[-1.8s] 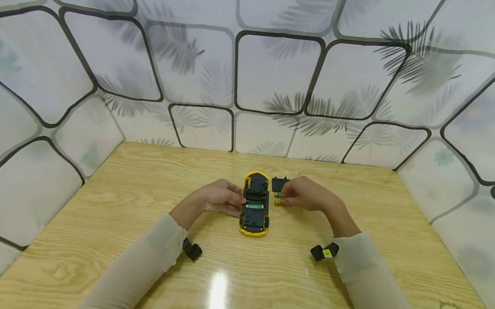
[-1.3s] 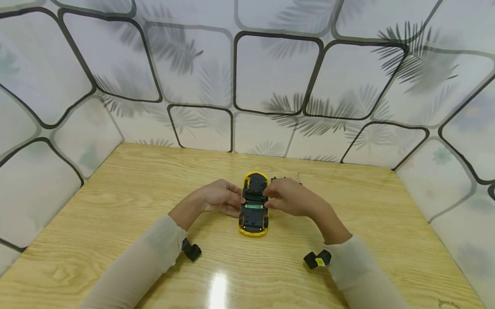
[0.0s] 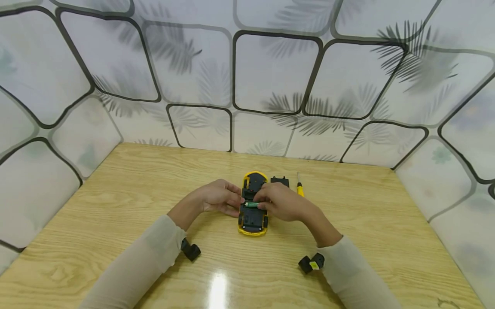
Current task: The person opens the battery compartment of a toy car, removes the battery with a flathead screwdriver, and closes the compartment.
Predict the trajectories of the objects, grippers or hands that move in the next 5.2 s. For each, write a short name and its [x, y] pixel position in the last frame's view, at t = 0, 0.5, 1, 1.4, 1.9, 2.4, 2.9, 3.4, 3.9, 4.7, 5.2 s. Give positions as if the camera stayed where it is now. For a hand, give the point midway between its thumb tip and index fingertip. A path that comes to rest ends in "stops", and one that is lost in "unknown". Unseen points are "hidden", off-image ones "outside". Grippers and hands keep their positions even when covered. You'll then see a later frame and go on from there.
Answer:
green battery: [253, 204] [265, 198] [278, 201] [281, 206] [281, 210] [281, 213] [281, 211] [282, 207] stops
right hand: [255, 205] [268, 200] [279, 202] [283, 207] [287, 211] [284, 213] [284, 210] [284, 191] [282, 177] [281, 181] [283, 175]

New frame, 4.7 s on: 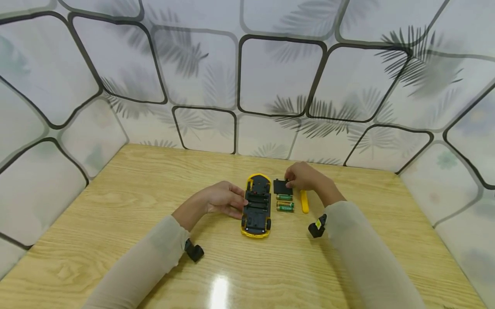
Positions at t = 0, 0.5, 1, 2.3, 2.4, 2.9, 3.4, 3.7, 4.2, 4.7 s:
black battery cover: [283, 187] [285, 182] [286, 173] [266, 187] [264, 190] [258, 200] stops
right hand: [285, 183] [287, 177] [289, 165] [272, 179] [270, 182] [265, 192] [265, 192] [264, 193] stops

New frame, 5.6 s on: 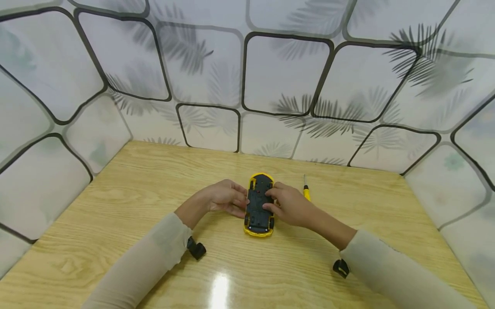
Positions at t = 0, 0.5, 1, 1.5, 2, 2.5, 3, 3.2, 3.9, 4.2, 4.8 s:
left hand: [248, 197] [248, 196] [248, 197] [250, 196] [250, 193] [247, 190] [251, 187] [252, 187] [260, 191] [262, 190] [248, 189]
right hand: [264, 201] [264, 201] [265, 201] [261, 200] [253, 198] [253, 194] [257, 191] [259, 191] [261, 190] stops

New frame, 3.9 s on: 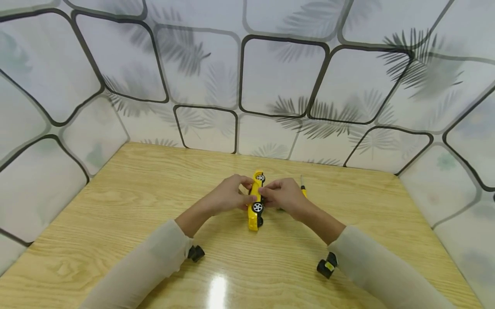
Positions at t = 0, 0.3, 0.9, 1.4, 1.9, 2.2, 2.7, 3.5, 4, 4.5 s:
left hand: [257, 192] [259, 191] [246, 190] [247, 193] [249, 195] [251, 193] [253, 193] [257, 198] stops
right hand: [259, 190] [260, 192] [260, 193] [260, 192] [261, 192] [262, 191] [266, 190] [266, 198] stops

